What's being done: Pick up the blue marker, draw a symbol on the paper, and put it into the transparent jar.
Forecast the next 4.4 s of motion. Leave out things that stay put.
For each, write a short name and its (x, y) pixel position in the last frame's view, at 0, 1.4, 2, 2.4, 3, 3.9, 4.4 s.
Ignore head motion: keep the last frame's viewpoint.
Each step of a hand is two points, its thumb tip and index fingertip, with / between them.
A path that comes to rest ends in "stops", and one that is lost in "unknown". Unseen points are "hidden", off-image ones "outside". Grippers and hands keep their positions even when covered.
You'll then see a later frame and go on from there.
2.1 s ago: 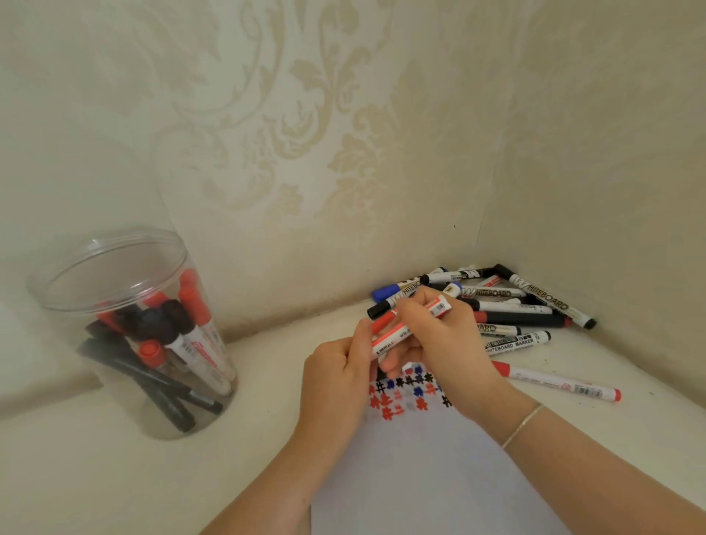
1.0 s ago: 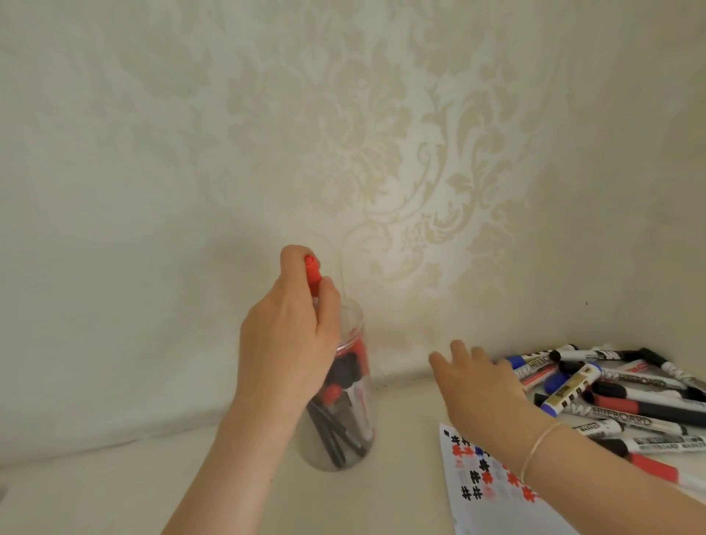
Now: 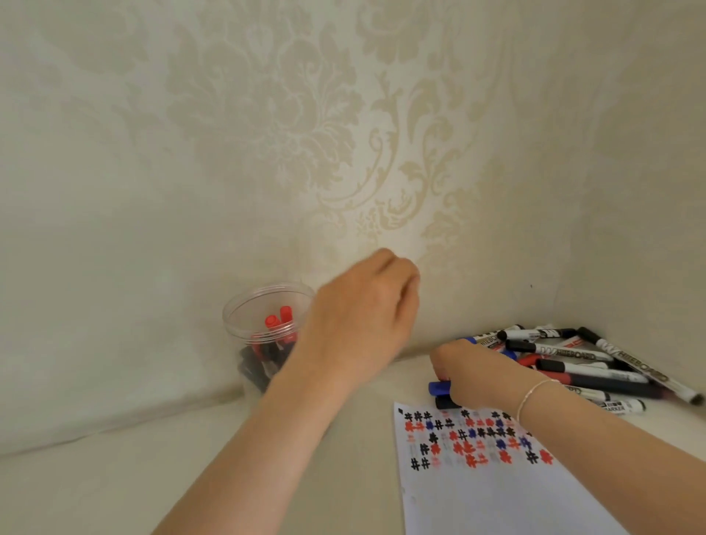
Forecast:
blue-capped marker with gold label: (452, 387) (534, 369) (607, 401) (605, 400) (596, 397) (634, 404) (587, 406)
left hand: (413, 272)/(416, 275) (529, 385)/(537, 403) (568, 497)/(541, 432) (570, 501)/(542, 430) (570, 502)/(539, 430) (555, 475)/(534, 416) (521, 427)/(515, 396)
right hand: (451, 380)/(458, 384) (492, 363)/(490, 379) (551, 406)/(568, 411) (555, 408)/(582, 420) (556, 410)/(580, 422) (557, 390)/(578, 407) (572, 379)/(566, 395)

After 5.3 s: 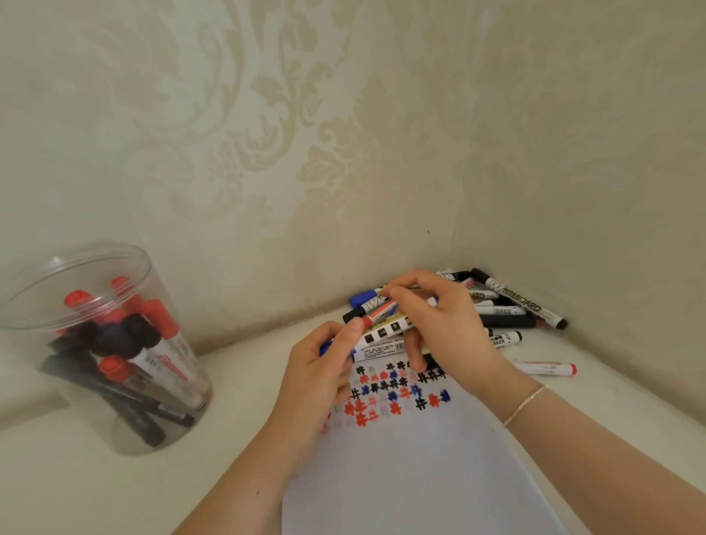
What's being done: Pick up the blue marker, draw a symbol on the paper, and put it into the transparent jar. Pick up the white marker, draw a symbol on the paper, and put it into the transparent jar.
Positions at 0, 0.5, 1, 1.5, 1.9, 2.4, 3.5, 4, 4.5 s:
blue-capped marker with gold label: (383, 331) (383, 342) (361, 313) (136, 238) (31, 224) (127, 289) (242, 284) stops
white marker with black cap: (377, 351) (377, 351) (377, 351) (333, 345) (255, 286) (250, 288) (425, 322) (450, 295) (456, 299)
left hand: (362, 319)/(371, 345) (360, 323)/(365, 351) (342, 306)/(343, 315) (103, 201)/(79, 218) outside (159, 256)/(128, 309) (388, 339)/(398, 294) (418, 322)/(426, 333) (439, 321)/(444, 349)
right hand: (392, 287)/(384, 297) (395, 302)/(385, 308) (386, 269)/(378, 289) (333, 341)/(320, 327) (245, 277)/(241, 278) (242, 284)/(236, 294) (398, 309)/(376, 316) (397, 307)/(413, 313) (411, 300)/(425, 317)

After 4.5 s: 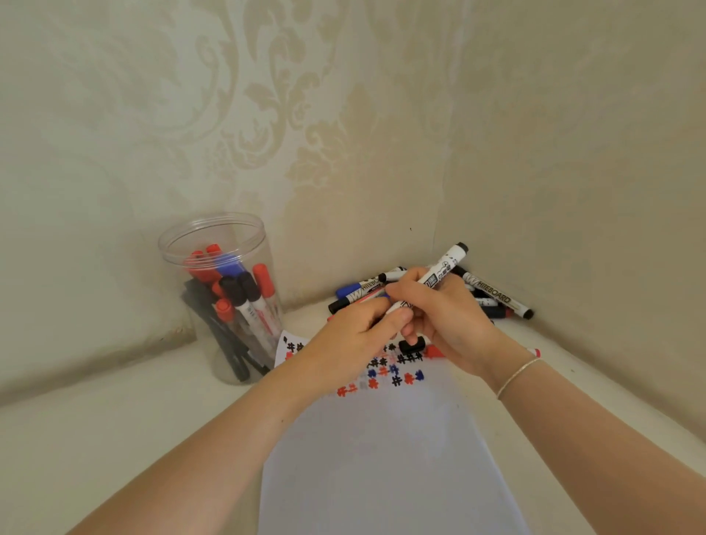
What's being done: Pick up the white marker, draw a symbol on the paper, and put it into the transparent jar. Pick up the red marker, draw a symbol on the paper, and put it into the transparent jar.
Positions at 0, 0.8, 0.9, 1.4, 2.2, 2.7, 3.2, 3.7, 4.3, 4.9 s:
white marker with black cap: (425, 285) (507, 321) (511, 322) (504, 325) (507, 324) (514, 326) (467, 337) (432, 336) (310, 190) (228, 212)
red-capped marker with red stripe: (356, 305) (356, 305) (356, 305) (356, 305) (356, 305) (356, 305) (356, 305) (356, 305) (356, 305) (328, 301)
left hand: (411, 305)/(415, 331) (463, 415)/(448, 351) (466, 416)/(450, 349) (460, 416)/(448, 350) (461, 416)/(449, 349) (434, 372)/(421, 347) (420, 365)/(423, 371) (414, 320)/(415, 362) (315, 168)/(297, 160) (225, 190)/(231, 206)
right hand: (387, 287)/(398, 302) (464, 323)/(467, 332) (474, 327)/(482, 337) (472, 337)/(479, 348) (471, 336)/(477, 347) (459, 304)/(466, 322) (434, 323)/(441, 343) (438, 311)/(454, 323) (355, 219)/(347, 248) (329, 321)/(322, 310)

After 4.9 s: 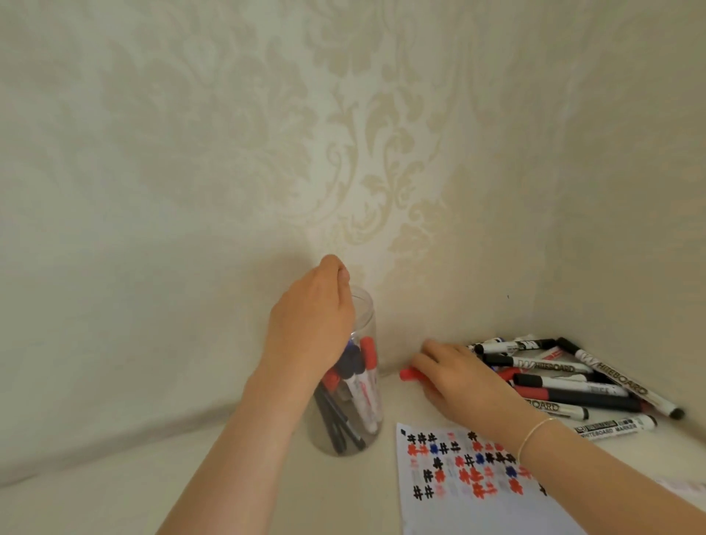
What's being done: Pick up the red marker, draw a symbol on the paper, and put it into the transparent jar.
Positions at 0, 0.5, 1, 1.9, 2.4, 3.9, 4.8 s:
white marker with black cap: (344, 289) (344, 320) stops
red-capped marker with red stripe: (425, 373) (453, 360) (487, 344) (612, 387) (542, 411) (644, 428) (644, 427)
left hand: (341, 268)/(342, 280) (431, 317)/(467, 258) (473, 375)/(467, 376) (532, 449)/(492, 412) (591, 524)/(548, 457) (589, 527)/(564, 445) (586, 532)/(562, 446)
right hand: (423, 392)/(415, 379) (432, 326)/(419, 310) (477, 354)/(472, 347) (568, 382)/(572, 393) (522, 423)/(513, 400) (594, 426)/(614, 445) (600, 428)/(619, 447)

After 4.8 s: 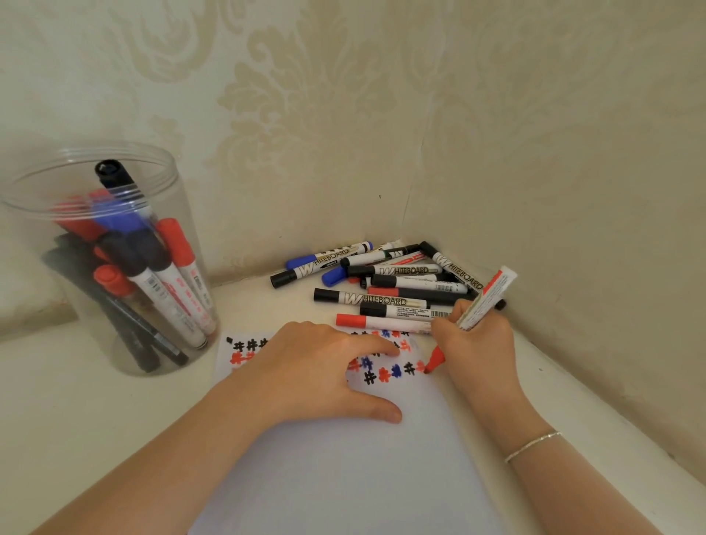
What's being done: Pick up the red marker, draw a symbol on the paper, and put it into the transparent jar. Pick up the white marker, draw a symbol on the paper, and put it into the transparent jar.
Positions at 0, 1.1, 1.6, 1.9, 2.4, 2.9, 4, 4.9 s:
red-capped marker with red stripe: (474, 315) (384, 334) (322, 275) (293, 234) outside (104, 93) (64, 186) (64, 186)
white whiteboard marker with black cap: (310, 268) (310, 268) (298, 273) (292, 275) (283, 279) (244, 186) (369, 237) (360, 258)
left hand: (408, 412)/(405, 339) (373, 351)/(374, 348) (308, 241)/(305, 288) (301, 204)/(287, 248) outside (152, 99)/(125, 114) (342, 259)/(356, 267) (333, 287)/(338, 321)
right hand: (440, 320)/(451, 335) (410, 293)/(387, 311) (332, 233)/(340, 280) (333, 205)/(349, 244) (295, 276)/(279, 266) (210, 173)/(201, 136) (312, 226)/(332, 258) (304, 259)/(324, 290)

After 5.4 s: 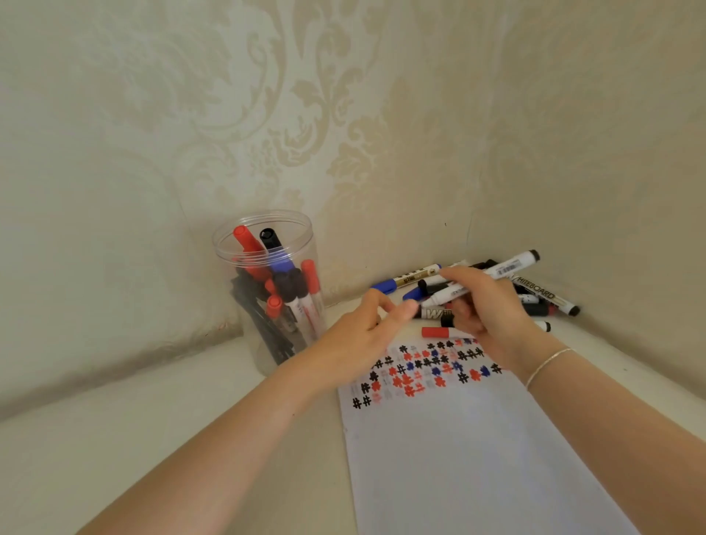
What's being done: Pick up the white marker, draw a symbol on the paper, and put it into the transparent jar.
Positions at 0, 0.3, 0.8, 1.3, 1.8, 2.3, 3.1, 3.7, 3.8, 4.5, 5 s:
white whiteboard marker with black cap: (480, 278) (450, 315) (400, 356) (400, 356) (397, 356) (420, 346) (399, 354) (389, 351) (391, 337) (376, 353) (258, 161)
left hand: (417, 303)/(406, 311) (357, 352)/(365, 355) (366, 430)/(363, 377) (364, 434)/(363, 375) (365, 437)/(363, 373) (364, 435)/(364, 366) (352, 396)/(362, 357) (354, 376)/(357, 346) (349, 350)/(356, 334) (347, 329)/(342, 363) (252, 150)/(240, 160)
right hand: (439, 270)/(443, 282) (393, 318)/(404, 316) (360, 372)/(374, 382) (362, 373)/(377, 386) (359, 374)/(374, 387) (366, 350)/(381, 364) (366, 337)/(374, 355) (386, 319)/(377, 340) (396, 317)/(399, 328) (372, 330)/(372, 349) (390, 235)/(390, 244)

